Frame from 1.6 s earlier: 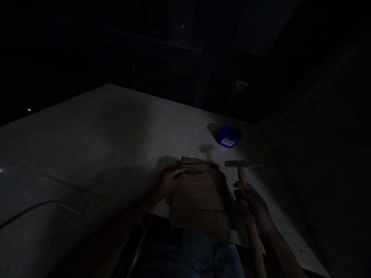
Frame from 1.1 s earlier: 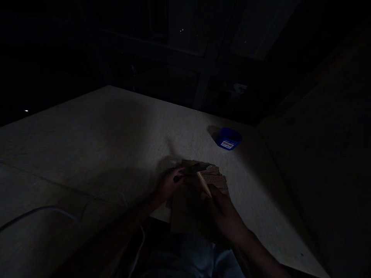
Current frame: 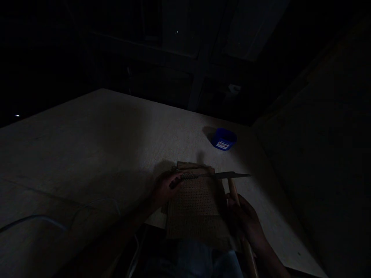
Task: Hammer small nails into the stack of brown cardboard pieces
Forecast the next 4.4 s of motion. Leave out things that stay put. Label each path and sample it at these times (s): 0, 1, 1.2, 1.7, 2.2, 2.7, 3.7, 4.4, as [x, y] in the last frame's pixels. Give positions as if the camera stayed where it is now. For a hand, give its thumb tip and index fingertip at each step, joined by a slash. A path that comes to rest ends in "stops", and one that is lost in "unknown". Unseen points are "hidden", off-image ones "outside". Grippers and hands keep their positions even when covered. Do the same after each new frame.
hammer with wooden handle: [235, 195] [255, 225] [260, 226] [263, 227] [254, 224] [219, 195] [209, 190] [210, 188]
left hand: [181, 182]/[183, 174] [190, 182]/[191, 172] [192, 180]/[193, 174] [195, 178]/[196, 177] [194, 177]/[194, 177] [191, 178]/[194, 177] stops
right hand: [230, 198]/[225, 199] [253, 232]/[243, 226] [258, 232]/[248, 225] [260, 231]/[249, 227] [252, 232]/[240, 224] [219, 200]/[207, 195] [207, 195]/[200, 188] [207, 192]/[200, 186]

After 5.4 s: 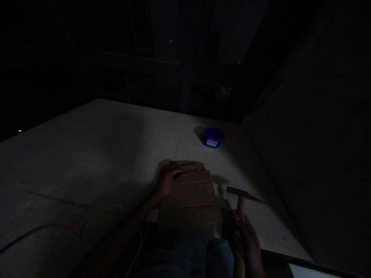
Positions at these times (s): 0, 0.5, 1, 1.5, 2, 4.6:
hammer with wooden handle: [241, 212] [237, 211] [235, 210] [235, 210] [235, 210] [251, 217]
left hand: [183, 174]/[185, 174] [183, 176]/[185, 169] [176, 176]/[178, 171] [180, 174]/[182, 173] [180, 176]/[181, 171] [205, 172]/[203, 165]
right hand: [236, 215]/[231, 213] [234, 213]/[230, 212] [235, 214]/[230, 213] [235, 213]/[229, 212] [233, 213]/[229, 213] [266, 236]/[256, 219]

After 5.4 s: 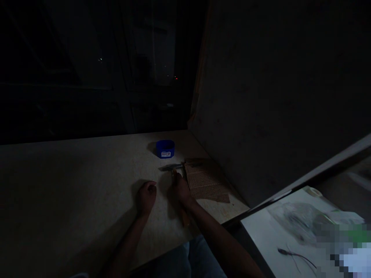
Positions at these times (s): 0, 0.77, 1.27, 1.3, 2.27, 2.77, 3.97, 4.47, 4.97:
left hand: [152, 188]/[156, 185] [153, 187]/[156, 185] [152, 187]/[156, 186] [152, 187]/[156, 186] [152, 187]/[154, 187] [150, 189]/[153, 189] [223, 271]/[219, 277] [225, 275]/outside [218, 264]/[220, 275]

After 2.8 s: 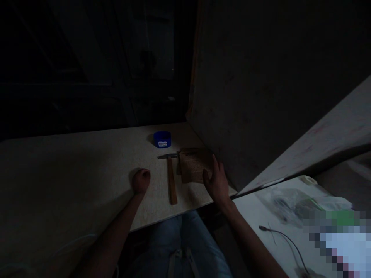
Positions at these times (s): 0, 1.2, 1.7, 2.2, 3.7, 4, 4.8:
stack of brown cardboard pieces: [197, 167] [199, 167] [199, 167] [199, 167] [197, 170] [197, 169] [89, 212]
left hand: [147, 174]/[150, 174] [203, 238]/[200, 242] [205, 241]/[198, 249] [197, 230]/[197, 238] [184, 165]/[180, 163] [181, 164]/[178, 162] [44, 239]/[47, 235]

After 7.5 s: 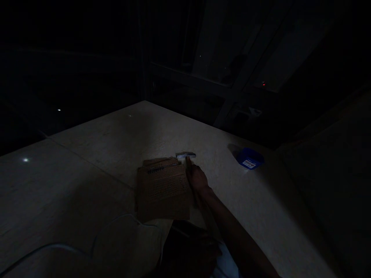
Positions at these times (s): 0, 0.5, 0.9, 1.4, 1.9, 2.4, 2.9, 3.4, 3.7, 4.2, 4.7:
hammer with wooden handle: [192, 175] [192, 175] [191, 174] [174, 168] stops
left hand: [218, 264]/[218, 260] [217, 262]/[221, 260] [199, 219]/[208, 216] [171, 198]/[176, 192] [170, 193]/[173, 185] stops
right hand: [190, 170]/[190, 170] [191, 171]/[190, 171] [189, 167]/[192, 169] [157, 173]/[157, 168] [160, 173]/[155, 168] [166, 173]/[157, 166] [169, 156]/[168, 147] [167, 151]/[165, 149] [170, 149]/[167, 146] [156, 174]/[150, 164] [159, 173]/[149, 165]

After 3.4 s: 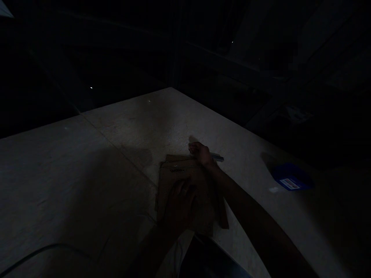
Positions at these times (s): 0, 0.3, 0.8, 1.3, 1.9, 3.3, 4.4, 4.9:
small dark nail: hidden hidden hidden [170, 162] [195, 150] [189, 149] stops
bunch of small dark nails: hidden hidden hidden hidden hidden [168, 168] [185, 150] [190, 152]
right hand: [192, 148]/[189, 145] [197, 146]/[194, 142] [180, 173]/[175, 160] [183, 172]/[173, 162] [197, 148]/[198, 140] [178, 172]/[162, 168] [186, 146]/[182, 143] [188, 162]/[185, 156]

